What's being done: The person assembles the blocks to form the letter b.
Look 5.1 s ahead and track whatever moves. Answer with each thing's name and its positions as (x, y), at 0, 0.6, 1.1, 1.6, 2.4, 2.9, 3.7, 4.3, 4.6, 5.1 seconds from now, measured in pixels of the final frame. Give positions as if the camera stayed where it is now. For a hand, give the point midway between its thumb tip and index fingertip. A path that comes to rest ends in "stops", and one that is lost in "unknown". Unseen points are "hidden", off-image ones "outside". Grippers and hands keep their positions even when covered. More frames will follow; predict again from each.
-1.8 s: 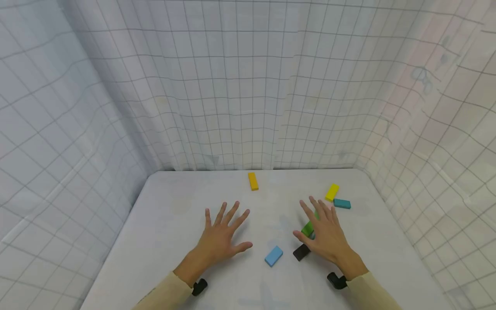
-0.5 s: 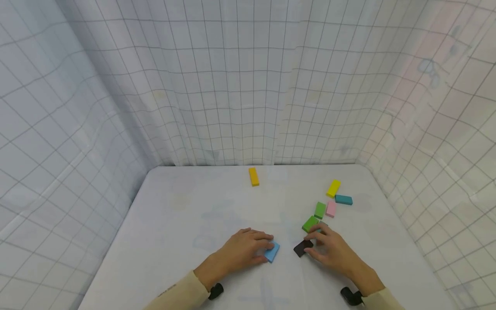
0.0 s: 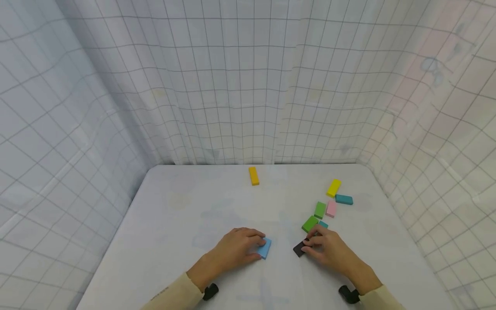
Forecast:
light blue block: (264, 248) (253, 242) stops
black block: (301, 247) (301, 248) (302, 248) (302, 247) (301, 246) (299, 243) (292, 238) (282, 228) (277, 224) (266, 219)
left hand: (255, 250) (244, 246) stops
right hand: (294, 249) (295, 248) (294, 249) (293, 252) (291, 249) (290, 247) (282, 241) (273, 231) (268, 227) (258, 222)

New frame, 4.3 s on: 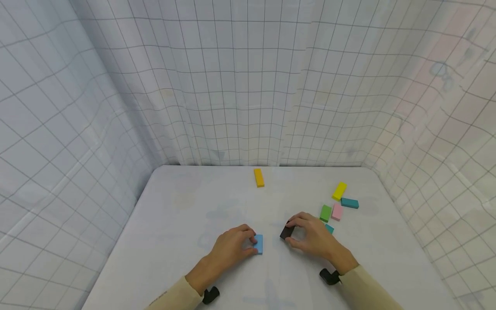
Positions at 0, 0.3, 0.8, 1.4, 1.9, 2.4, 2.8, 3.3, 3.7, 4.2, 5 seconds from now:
black block: (288, 231) (282, 226) (272, 221) (263, 220) (261, 224) stops
right hand: (279, 234) (274, 229) (264, 224) (255, 222) (252, 225) (249, 226) (249, 227) (249, 228) (250, 227) (250, 227) (251, 212)

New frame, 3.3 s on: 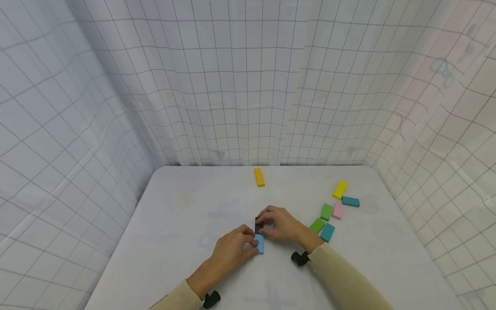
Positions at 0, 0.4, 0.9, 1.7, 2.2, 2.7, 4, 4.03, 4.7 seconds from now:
orange block: (260, 177) (260, 177) (260, 177) (260, 177) (260, 177) (260, 177) (261, 183) (261, 183) (262, 188)
right hand: (250, 228) (251, 226) (251, 226) (252, 212) (254, 194) (254, 184) (253, 189) (253, 189) (254, 194)

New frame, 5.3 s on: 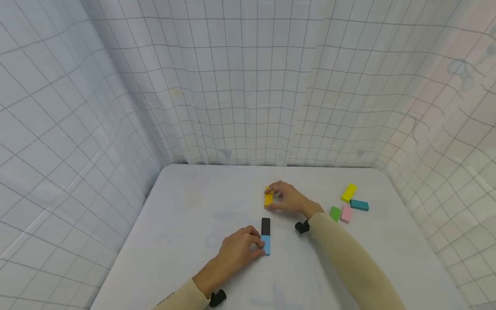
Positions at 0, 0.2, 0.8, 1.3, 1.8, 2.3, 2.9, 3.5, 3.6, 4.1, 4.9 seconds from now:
orange block: (268, 197) (268, 199) (267, 204) stops
right hand: (258, 200) (257, 202) (257, 205) (257, 208) (255, 209) (256, 209) (256, 209) (256, 209) (257, 207) (257, 208) (270, 201)

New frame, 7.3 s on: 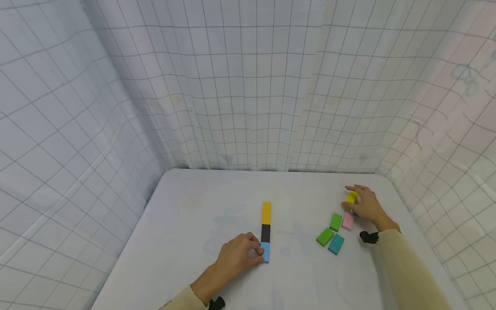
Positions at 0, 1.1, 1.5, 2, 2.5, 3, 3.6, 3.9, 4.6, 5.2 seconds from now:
yellow block: (351, 199) (342, 196) (325, 191) (297, 188) (283, 187) (275, 187) (269, 190) stops
right hand: (336, 196) (329, 195) (312, 192) (284, 191) (271, 191) (264, 191) (257, 193) stops

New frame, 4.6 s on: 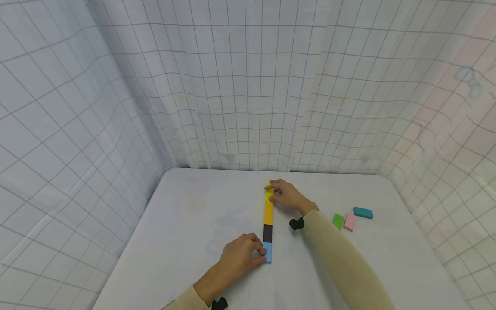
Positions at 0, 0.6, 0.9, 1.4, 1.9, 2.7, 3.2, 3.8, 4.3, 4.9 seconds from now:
right hand: (259, 194) (260, 195) (261, 195) (269, 198) (280, 203) (305, 216) (313, 234) (327, 224) stops

